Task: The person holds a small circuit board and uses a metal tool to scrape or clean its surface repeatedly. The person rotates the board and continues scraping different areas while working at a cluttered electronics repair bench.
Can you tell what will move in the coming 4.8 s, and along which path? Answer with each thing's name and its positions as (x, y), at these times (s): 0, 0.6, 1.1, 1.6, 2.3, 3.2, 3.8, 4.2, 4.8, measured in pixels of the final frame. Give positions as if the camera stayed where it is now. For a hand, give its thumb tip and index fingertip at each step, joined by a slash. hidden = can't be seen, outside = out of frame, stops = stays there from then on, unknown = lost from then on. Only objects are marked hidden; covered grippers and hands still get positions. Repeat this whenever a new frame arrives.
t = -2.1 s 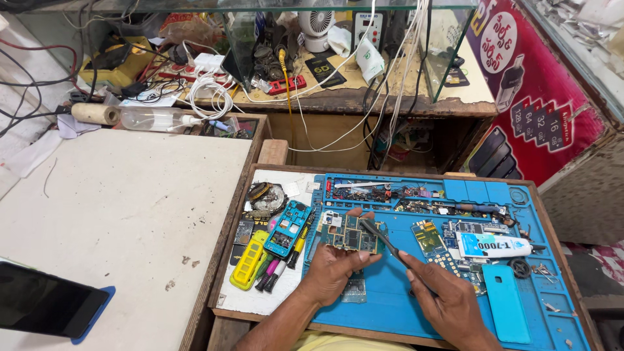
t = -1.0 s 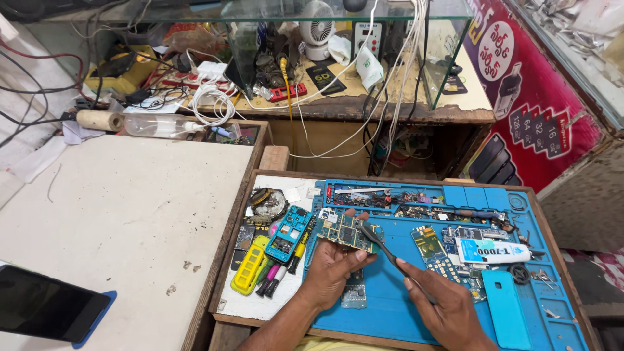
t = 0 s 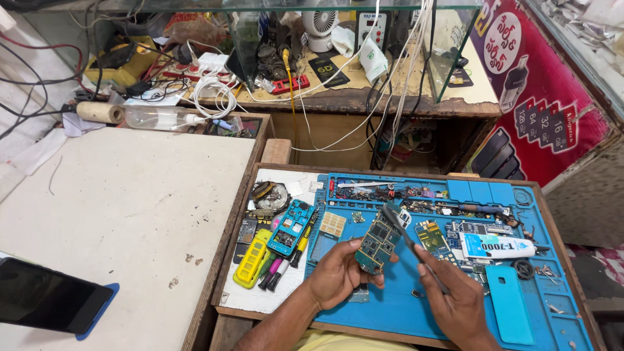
green phone circuit board: (381, 240) (372, 224) (356, 223) (345, 221) (341, 216) (370, 230) (382, 240) (373, 231) (377, 236)
grey and white toothbrush: (415, 248) (392, 267) (393, 264) (398, 260) (396, 265) (406, 257) (419, 253) (403, 264) (403, 265)
left hand: (356, 238)/(387, 243) (346, 230)/(376, 233) (370, 253)/(365, 214) (366, 249)/(357, 207) (355, 239)/(351, 203) (364, 249)/(386, 243) (362, 247)/(394, 247) (352, 238)/(386, 238) (358, 245)/(388, 243)
right hand: (421, 271)/(420, 245) (403, 292)/(395, 264) (403, 287)/(398, 262) (407, 284)/(402, 257) (408, 289)/(402, 264) (415, 282)/(412, 255) (424, 276)/(424, 248) (410, 287)/(407, 259) (410, 288)/(407, 260)

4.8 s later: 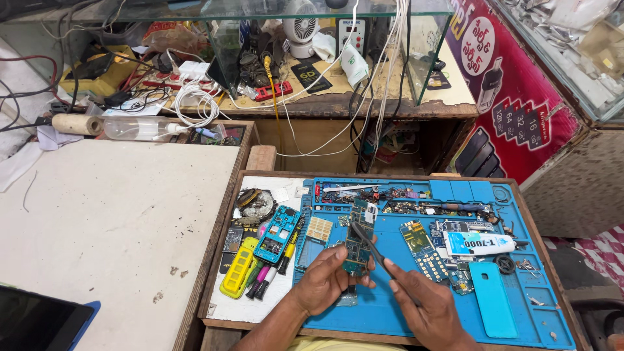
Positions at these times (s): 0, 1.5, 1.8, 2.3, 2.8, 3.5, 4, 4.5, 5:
green phone circuit board: (360, 237) (327, 221) (326, 217) (336, 219) (345, 234) (320, 224) (327, 228) (316, 215) (319, 230)
grey and white toothbrush: (386, 264) (376, 273) (384, 262) (375, 274) (385, 260) (373, 274) (379, 264) stops
left hand: (341, 247)/(371, 244) (344, 246)/(341, 214) (335, 243)/(343, 216) (339, 245)/(353, 221) (361, 267)/(365, 236) (344, 247)/(332, 212) (348, 255)/(343, 218) (318, 229)/(334, 212) (335, 239)/(332, 216)
right hand: (393, 287)/(389, 259) (383, 297)/(375, 269) (392, 284)/(386, 258) (387, 296)/(377, 270) (390, 283)/(386, 255) (384, 298)/(375, 270) (388, 288)/(382, 260) stops

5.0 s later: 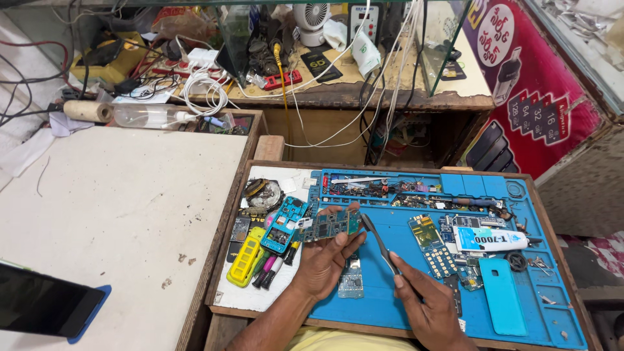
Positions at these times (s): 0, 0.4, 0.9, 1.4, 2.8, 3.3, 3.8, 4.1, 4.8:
left hand: (344, 234)/(341, 211) (341, 233)/(344, 212) (334, 230)/(349, 214) (342, 236)/(351, 215) (331, 227)/(341, 211) (331, 230)/(342, 211) (334, 230)/(343, 211) (336, 230)/(349, 212) (340, 232)/(344, 210)
right hand: (397, 282)/(395, 254) (398, 281)/(396, 255) (397, 287)/(397, 258) (386, 294)/(389, 259) (386, 293)/(386, 259) (386, 294)/(383, 258) (388, 290)/(387, 257) (402, 279)/(404, 247) (388, 293)/(386, 258)

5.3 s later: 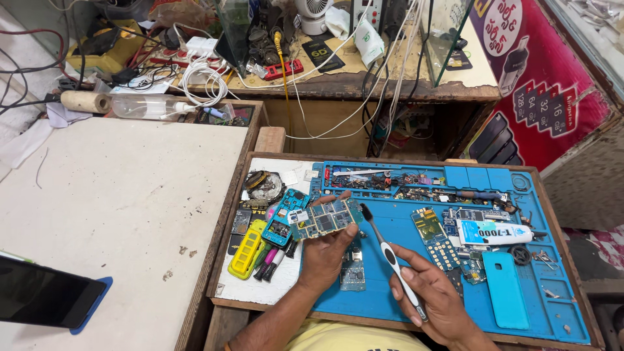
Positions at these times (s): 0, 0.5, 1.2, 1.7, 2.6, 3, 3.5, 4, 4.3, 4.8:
green phone circuit board: (326, 218) (331, 226) (333, 230) (332, 226) (336, 209) (356, 210) (375, 228) (365, 216) (349, 213) (339, 214)
grey and white toothbrush: (391, 259) (389, 256) (386, 256) (386, 257) (397, 251) (385, 260) (409, 242) (397, 245) (389, 253) (388, 257)
left hand: (355, 228)/(337, 198) (363, 237)/(343, 203) (366, 239)/(345, 203) (364, 237)/(341, 201) (319, 212)/(361, 206) (329, 215)/(375, 215) (345, 226)/(387, 242) (344, 229)/(377, 218) (353, 240)/(365, 202) (356, 244)/(350, 200)
right hand: (406, 268)/(386, 248) (398, 271)/(389, 246) (397, 276)/(389, 247) (397, 277)/(388, 248) (411, 267)/(398, 243) (399, 283)/(387, 257) (414, 265)/(409, 236) (402, 271)/(398, 243) (396, 280)/(391, 249) (401, 281)/(393, 255)

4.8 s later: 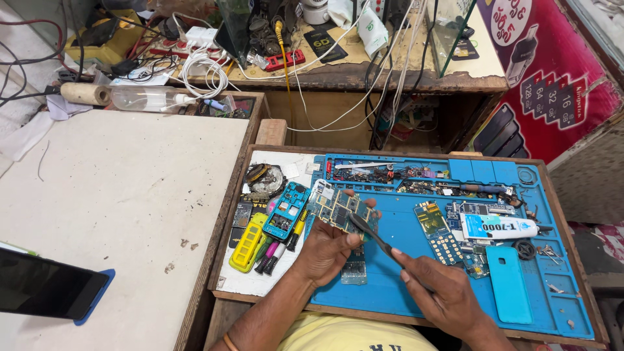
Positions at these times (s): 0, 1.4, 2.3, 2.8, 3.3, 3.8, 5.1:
green phone circuit board: (341, 209) (369, 220) (334, 201) (349, 205) (364, 211) (370, 222) (369, 223)
grey and white toothbrush: (392, 252) (408, 240) (387, 257) (394, 249) (422, 225) (436, 224) (418, 231)
left hand: (358, 239)/(353, 194) (368, 250)/(383, 219) (349, 223)/(339, 188) (353, 231)/(356, 194) (349, 221)/(375, 210) (385, 245)/(376, 212) (357, 231)/(380, 217)
right hand: (404, 276)/(397, 250) (411, 266)/(410, 235) (398, 282)/(391, 254) (403, 274)/(397, 245) (428, 255)/(416, 239) (435, 248)/(428, 233) (419, 260)/(415, 243)

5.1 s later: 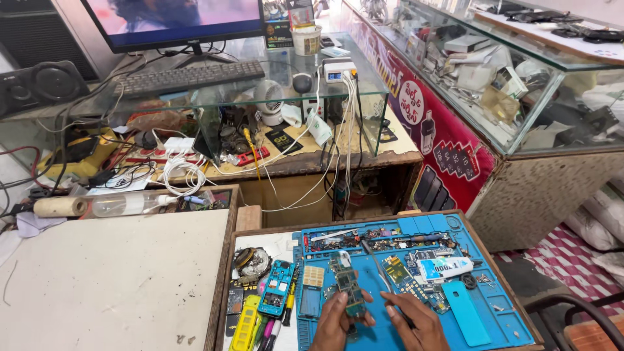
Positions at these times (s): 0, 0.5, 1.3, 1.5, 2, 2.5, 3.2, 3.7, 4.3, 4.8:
green phone circuit board: (347, 285) (369, 306) (356, 304) (356, 304) (354, 305) (355, 319) (366, 285) (366, 289) (368, 290) (364, 278)
grey and white toothbrush: (385, 284) (374, 289) (370, 302) (370, 296) (367, 301) (368, 316) (382, 288) (382, 290) (384, 291) (381, 281)
left hand: (340, 293)/(355, 279) (357, 313)/(372, 313) (355, 307)/(360, 301) (356, 309)/(359, 301) (354, 308)/(360, 305) (360, 319)/(358, 306) (322, 277)/(301, 250) (284, 245)/(248, 214) (309, 253)/(278, 220) (326, 272)/(301, 241)
right hand: (391, 308)/(385, 295) (381, 305)/(375, 307) (372, 319)/(370, 322) (374, 314)/(371, 320) (373, 320)/(371, 325) (371, 324)/(370, 329) (384, 304)/(378, 301) (384, 305)/(378, 304) (387, 307)/(381, 306) (384, 294)/(377, 292)

